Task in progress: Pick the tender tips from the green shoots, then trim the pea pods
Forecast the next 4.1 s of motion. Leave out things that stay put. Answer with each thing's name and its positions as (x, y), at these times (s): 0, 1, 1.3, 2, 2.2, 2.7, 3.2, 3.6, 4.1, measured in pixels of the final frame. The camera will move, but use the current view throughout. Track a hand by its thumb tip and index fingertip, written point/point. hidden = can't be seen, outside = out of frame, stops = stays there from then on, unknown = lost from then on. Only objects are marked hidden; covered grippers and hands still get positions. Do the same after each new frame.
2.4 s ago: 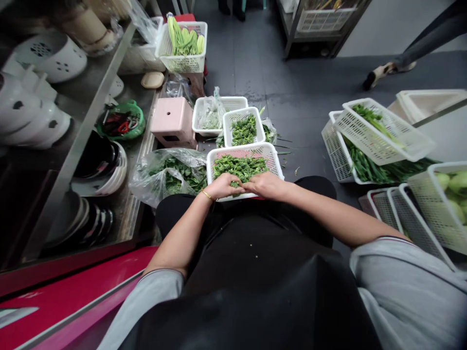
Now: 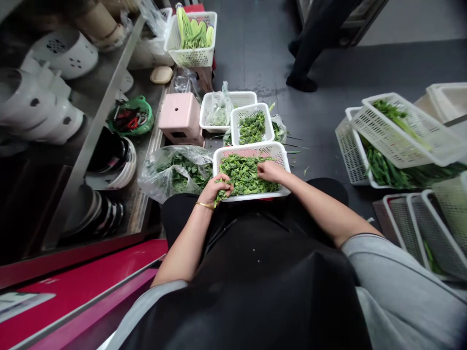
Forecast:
bunch of green shoot tips: (222, 192) (241, 178) (247, 181) (240, 189) (241, 192) (239, 199) (241, 213) (232, 197) (254, 124)
left hand: (229, 184)/(227, 181) (254, 175)/(253, 176) (260, 187)/(253, 183) (256, 188)/(250, 188) (253, 191)/(249, 191) (251, 195)/(250, 195) (252, 215)/(245, 214) (238, 189)/(241, 190) (248, 105)/(244, 109)
right hand: (258, 174)/(257, 173) (254, 173)/(258, 173) (251, 178)/(259, 179) (268, 170)/(269, 178) (272, 189)/(270, 182) (279, 190)/(284, 201) (257, 205)/(257, 203) (264, 207)/(262, 211) (279, 209)/(275, 208)

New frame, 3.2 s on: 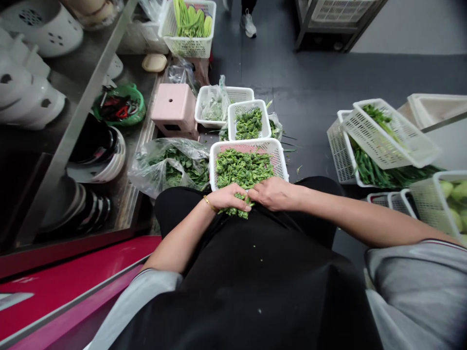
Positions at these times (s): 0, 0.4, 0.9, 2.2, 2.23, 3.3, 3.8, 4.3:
bunch of green shoot tips: (238, 207) (231, 191) (252, 119) hidden hidden hidden hidden hidden
bunch of green shoot tips: hidden hidden hidden (239, 222) (239, 220) (233, 177) (212, 169) (236, 170)
left hand: (251, 209)/(244, 208) (239, 181)/(241, 183) (247, 99)/(243, 103) (254, 213)/(249, 214) (254, 212)/(249, 213) (241, 180)/(242, 179) (215, 157)/(215, 164) (247, 170)/(247, 169)
right hand: (254, 199)/(254, 198) (261, 201)/(259, 206) (275, 204)/(270, 203) (250, 215)/(258, 217) (249, 216)/(257, 219) (274, 201)/(269, 199) (244, 184)/(244, 183) (256, 174)/(258, 175)

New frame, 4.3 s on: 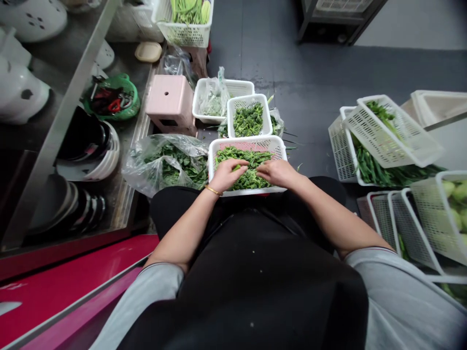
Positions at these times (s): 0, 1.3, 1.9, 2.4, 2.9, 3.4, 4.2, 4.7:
bunch of green shoot tips: (236, 169) (223, 178) (232, 176) (230, 180) (240, 175) (234, 175) (236, 180) (240, 184)
left hand: (248, 170)/(248, 168) (231, 170)/(232, 164) (241, 164)/(234, 165) (232, 182)/(235, 171) (251, 168)/(246, 165) (234, 157)/(237, 166) (243, 170)/(233, 170) (250, 184)/(244, 183)
right hand: (257, 174)/(259, 174) (258, 175)/(258, 172) (243, 176)/(244, 182) (265, 156)/(264, 153) (248, 174)/(255, 176) (251, 175)/(248, 174) (256, 168)/(257, 177) (251, 186)/(256, 189)

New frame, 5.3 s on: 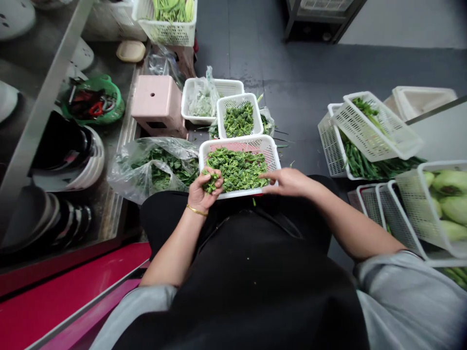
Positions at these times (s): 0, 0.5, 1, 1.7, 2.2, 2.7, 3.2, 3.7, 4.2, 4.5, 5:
bunch of green shoot tips: (211, 182) (220, 185) (235, 209) (226, 205) (225, 181) (233, 196) (223, 195) (200, 192) (227, 189) (234, 200) (234, 211)
left hand: (212, 175)/(212, 175) (232, 173)/(231, 169) (247, 209)/(249, 211) (233, 197)/(234, 196) (234, 174)/(235, 170) (244, 188)/(242, 185) (224, 185)/(224, 180) (204, 181)/(203, 175) (234, 179)/(234, 181) (239, 188)/(233, 195) (241, 201)/(239, 208)
right hand: (263, 184)/(262, 179) (259, 152)/(261, 153) (249, 205)/(251, 201) (253, 199)/(251, 197) (242, 160)/(246, 163) (243, 183)/(245, 177) (246, 196)/(245, 202) (215, 169)/(216, 165) (239, 185)/(238, 180) (242, 190)/(241, 191) (256, 183)/(255, 187)

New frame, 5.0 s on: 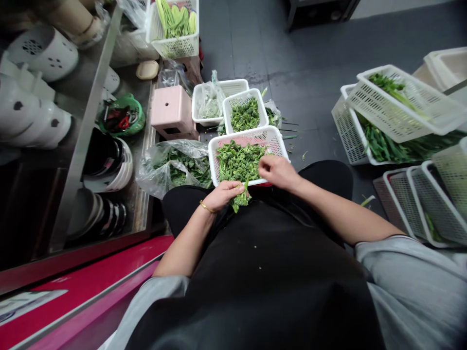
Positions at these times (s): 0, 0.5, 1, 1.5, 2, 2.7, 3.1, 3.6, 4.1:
bunch of green shoot tips: (241, 198) (248, 191) (216, 171) (236, 180) (244, 196) (236, 104) hidden hidden hidden
left hand: (247, 188)/(246, 196) (243, 176)/(244, 184) (216, 162)/(213, 164) (244, 176)/(242, 173) (250, 190)/(249, 188) (226, 92)/(225, 99) (234, 155)/(233, 158) (240, 169)/(241, 170) (244, 166)/(244, 162)
right hand: (261, 172)/(261, 175) (255, 178)/(255, 187) (232, 147)/(229, 150) (238, 176)/(245, 174) (246, 187)/(251, 192) (272, 200)/(278, 203) (264, 170)/(266, 171) (259, 157)/(262, 158) (256, 155)/(253, 154)

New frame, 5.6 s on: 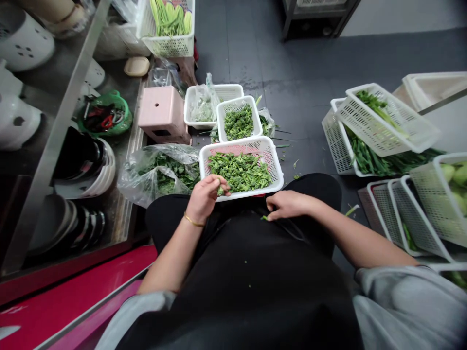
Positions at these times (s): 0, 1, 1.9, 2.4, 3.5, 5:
bunch of green shoot tips: (219, 189) (227, 186) (221, 189) (237, 185) (217, 189) (223, 189)
left hand: (224, 184)/(228, 185) (231, 173)/(236, 178) (230, 176)/(225, 182) (249, 189)/(245, 189) (226, 180)/(219, 183) (233, 182)/(232, 178)
right hand: (263, 208)/(265, 206) (248, 169)/(250, 169) (254, 175)/(252, 174) (250, 185)/(245, 181) (259, 181)/(257, 177) (256, 170)/(255, 169)

